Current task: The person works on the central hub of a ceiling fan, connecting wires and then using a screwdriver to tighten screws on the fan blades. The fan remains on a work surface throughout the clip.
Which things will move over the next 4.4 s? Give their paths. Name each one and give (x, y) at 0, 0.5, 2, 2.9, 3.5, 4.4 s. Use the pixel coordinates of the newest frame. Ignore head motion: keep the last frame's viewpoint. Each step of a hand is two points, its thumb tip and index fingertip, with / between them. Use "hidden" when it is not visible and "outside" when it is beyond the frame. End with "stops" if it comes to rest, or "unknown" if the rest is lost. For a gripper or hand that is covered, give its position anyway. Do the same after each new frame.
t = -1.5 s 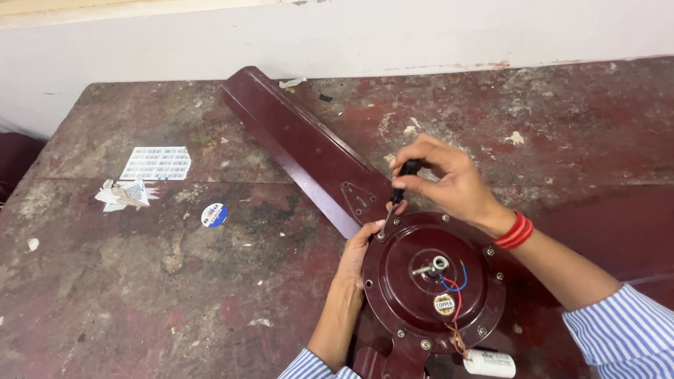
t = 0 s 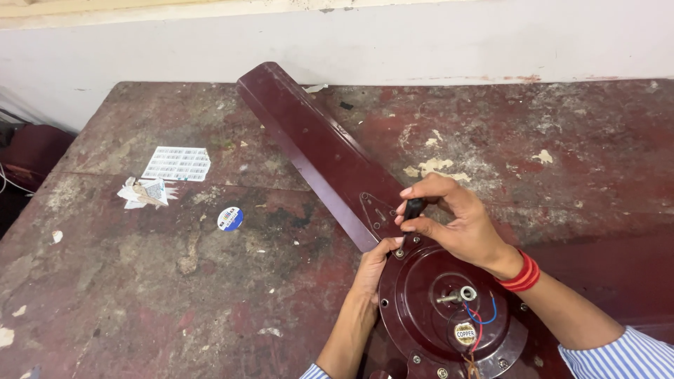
black-handled screwdriver: (411, 216) (419, 211) (418, 228) (426, 225) (425, 226) (421, 217)
right hand: (408, 226)/(409, 197) (431, 208)/(418, 187) (435, 227)/(432, 191) (425, 224)/(442, 195) (426, 233)/(439, 193) (406, 220)/(428, 186)

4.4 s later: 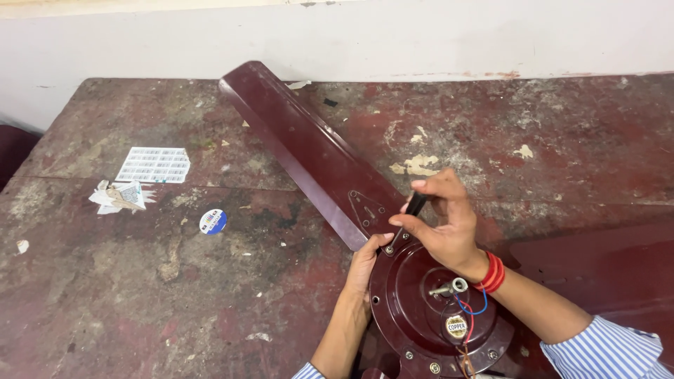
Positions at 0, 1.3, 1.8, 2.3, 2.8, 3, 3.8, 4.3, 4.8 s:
black-handled screwdriver: (412, 212) (406, 215) (454, 190) (437, 198) (433, 203) (424, 201) (416, 208) (419, 200) (428, 201)
left hand: (388, 236)/(407, 232) (388, 240)/(407, 239) (392, 242)/(410, 219) (392, 240)/(408, 220) (393, 237)/(410, 224) (389, 242)/(405, 225) (386, 241)/(406, 222) stops
right hand: (397, 215)/(419, 181) (406, 218)/(412, 182) (465, 182)/(485, 142) (447, 194)/(458, 154) (449, 197)/(445, 163) (432, 195)/(428, 164) (425, 202)/(414, 174) (417, 198)/(418, 166) (419, 196)/(436, 163)

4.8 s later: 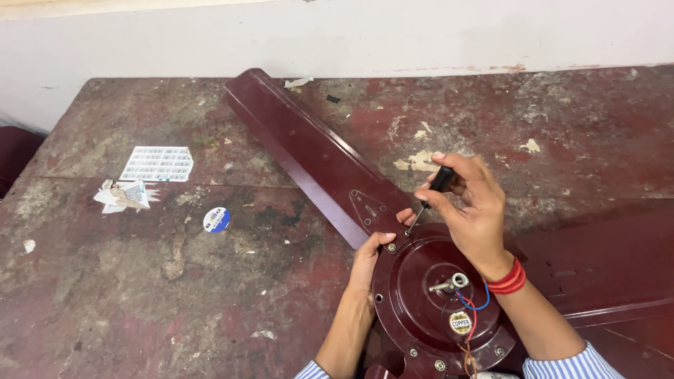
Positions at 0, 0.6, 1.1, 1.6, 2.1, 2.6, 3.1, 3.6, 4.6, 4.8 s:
black-handled screwdriver: (431, 195) (449, 189) (437, 190) (426, 191) (448, 187) (433, 191) (437, 192) (429, 209) (434, 229) (428, 233)
right hand: (422, 190)/(438, 156) (460, 176)/(470, 144) (443, 174)/(448, 144) (428, 180)/(430, 153) (452, 166)/(468, 146) (441, 183)/(436, 156) (438, 181)/(449, 158) (428, 213)/(430, 196) (457, 223)/(466, 218) (451, 235)/(459, 225)

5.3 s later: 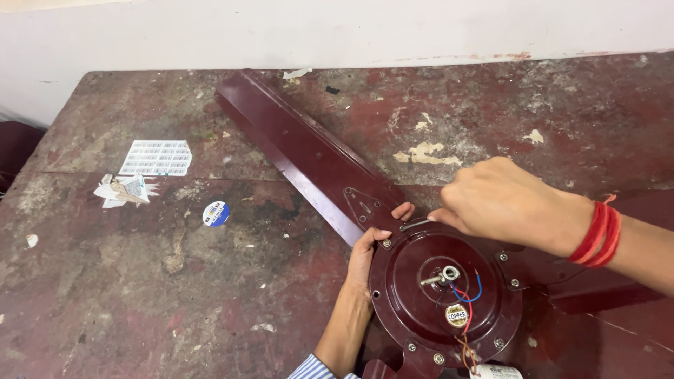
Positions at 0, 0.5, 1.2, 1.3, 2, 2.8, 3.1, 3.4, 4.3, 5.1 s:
black-handled screwdriver: (438, 217) (434, 226) (439, 222) (433, 223) (434, 225) (429, 207) (421, 205) (421, 205) (426, 193) (424, 189)
left hand: (387, 231)/(410, 207) (387, 233)/(409, 205) (387, 232)/(409, 204) (386, 232)/(409, 203) (387, 231)/(411, 205) (388, 233)/(412, 205) (387, 231)/(411, 205) (389, 230)/(411, 226) (387, 233)/(409, 204) (387, 233)/(409, 205)
right hand: (434, 218)/(470, 210) (456, 236)/(442, 227) (457, 235)/(443, 223) (451, 238)/(438, 227) (451, 235)/(444, 225) (455, 208)/(427, 193) (449, 205)/(422, 196) (410, 212)/(424, 198) (433, 192)/(424, 177) (434, 182)/(418, 156)

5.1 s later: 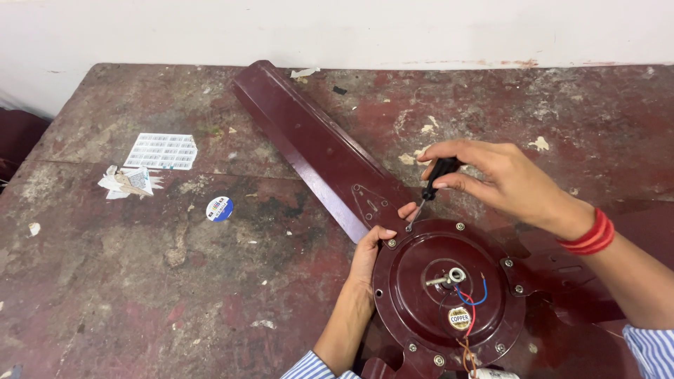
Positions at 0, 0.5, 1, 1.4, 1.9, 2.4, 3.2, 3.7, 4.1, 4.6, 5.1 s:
black-handled screwdriver: (431, 189) (425, 192) (429, 188) (433, 185) (419, 193) (427, 191) (445, 228) (438, 234) (446, 233) (442, 224) (438, 231)
right hand: (441, 183)/(425, 157) (428, 188)/(423, 163) (438, 175)/(420, 148) (446, 170)/(434, 148) (414, 190)/(419, 164) (427, 190)/(426, 142) (465, 220)/(489, 213) (462, 243)/(466, 230) (459, 243)/(463, 242) (463, 229)/(455, 219) (460, 239)/(460, 229)

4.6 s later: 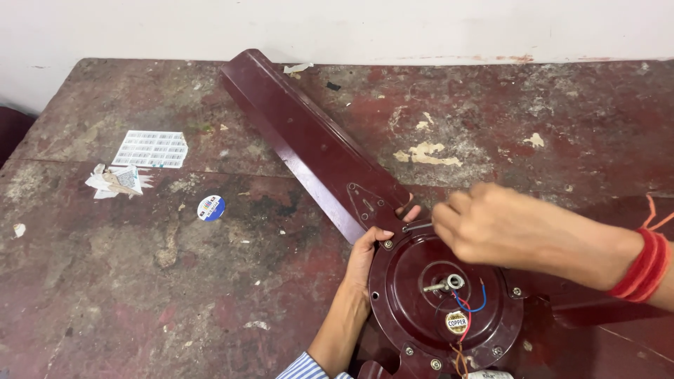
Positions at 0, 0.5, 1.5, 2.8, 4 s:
black-handled screwdriver: (442, 222) (439, 229) (452, 219) (419, 219) (445, 217)
left hand: (389, 232)/(412, 203) (388, 233)/(412, 209) (390, 234)/(415, 216) (387, 234)/(410, 230) (388, 234)/(414, 211)
right hand: (463, 227)/(456, 217) (461, 237)/(460, 227) (468, 220)/(452, 210) (431, 236)/(443, 235) (472, 220)/(447, 210)

